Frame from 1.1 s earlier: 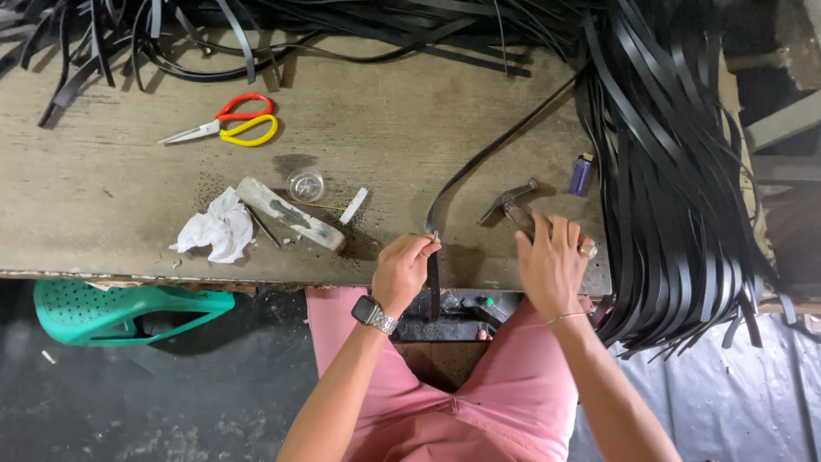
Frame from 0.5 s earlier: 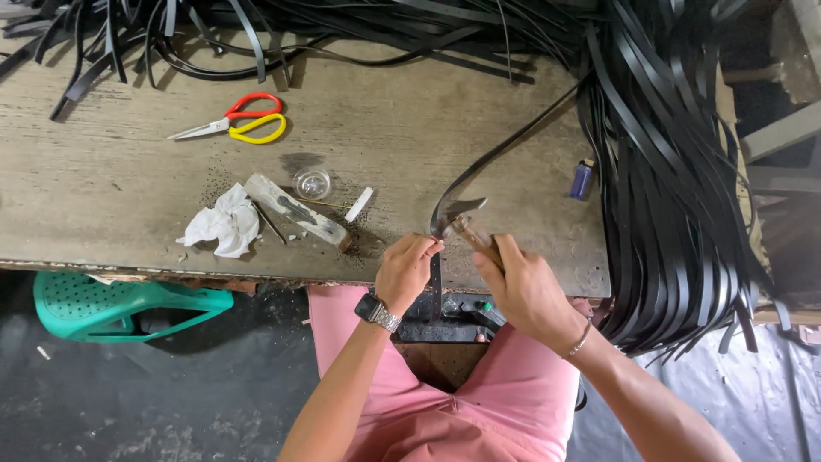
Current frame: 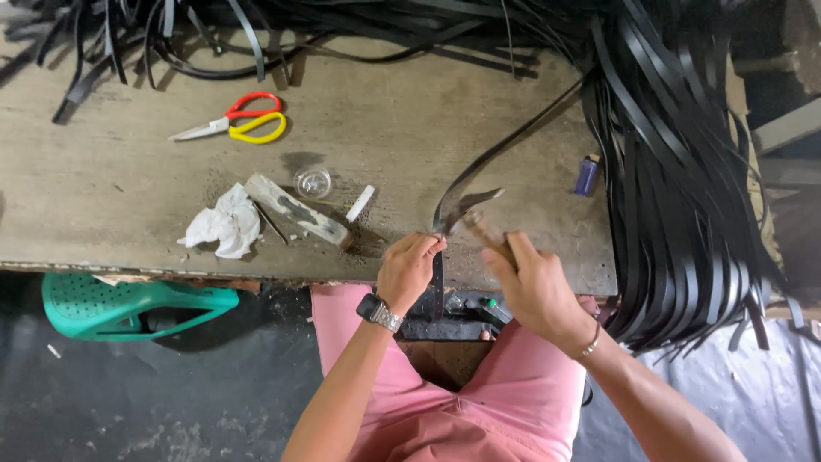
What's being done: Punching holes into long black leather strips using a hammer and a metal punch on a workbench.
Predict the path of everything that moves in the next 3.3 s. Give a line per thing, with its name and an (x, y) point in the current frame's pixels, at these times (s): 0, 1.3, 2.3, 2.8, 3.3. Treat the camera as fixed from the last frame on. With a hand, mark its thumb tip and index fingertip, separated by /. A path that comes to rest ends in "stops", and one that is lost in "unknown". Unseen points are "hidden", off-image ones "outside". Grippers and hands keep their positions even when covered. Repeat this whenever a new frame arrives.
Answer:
hammer with wooden handle: (488, 235) (536, 220) stops
thin metal punch: (440, 239) (439, 297) (468, 311) (436, 225) (449, 237)
long black leather strip: (472, 168) (475, 168) (494, 167) (520, 156) (566, 161)
left hand: (440, 241)/(437, 247) (449, 309)/(454, 308) (475, 327)/(476, 331) (435, 236)/(427, 239) (554, 275)/(556, 261)
right hand: (483, 257)/(503, 263) (448, 257)/(444, 229) (485, 278)/(468, 266) (507, 282)/(498, 242) (543, 281)/(528, 286)

